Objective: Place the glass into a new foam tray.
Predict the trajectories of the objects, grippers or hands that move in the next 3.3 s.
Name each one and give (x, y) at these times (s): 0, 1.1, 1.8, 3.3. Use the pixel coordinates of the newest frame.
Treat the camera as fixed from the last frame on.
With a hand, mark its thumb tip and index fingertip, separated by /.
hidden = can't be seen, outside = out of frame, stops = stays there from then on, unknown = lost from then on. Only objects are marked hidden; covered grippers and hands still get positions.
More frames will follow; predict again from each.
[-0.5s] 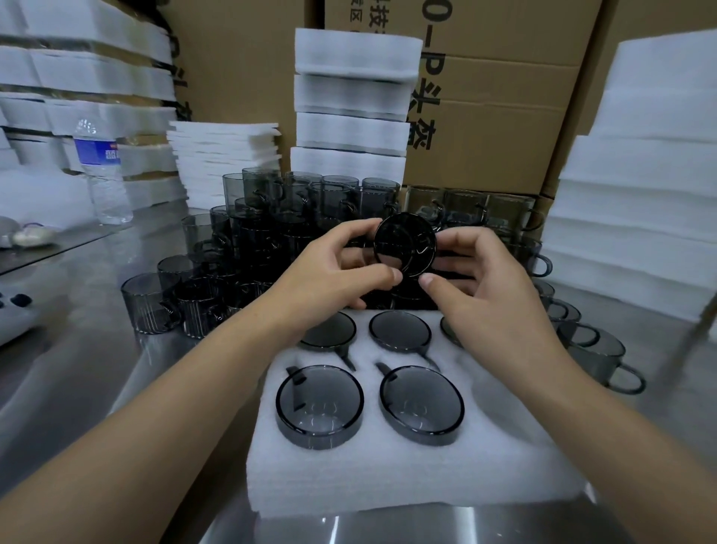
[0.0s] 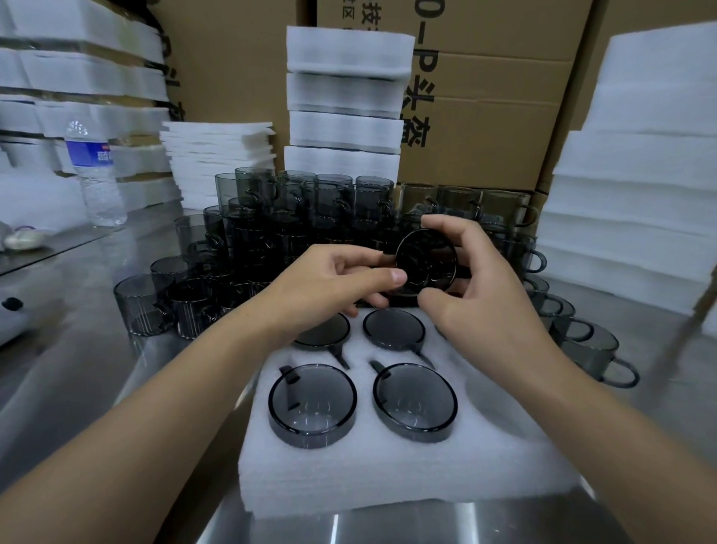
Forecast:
smoky glass mug: (427, 261) (515, 357) (515, 394) outside
white foam tray with glass mugs: (408, 411) (408, 411) (408, 411) (588, 15)
left hand: (407, 277)/(408, 260) (393, 248)/(412, 277) (398, 254)/(414, 280) (409, 81)/(431, 50)
right hand: (415, 290)/(412, 215) (552, 400)/(479, 323) (542, 392)/(466, 335) outside

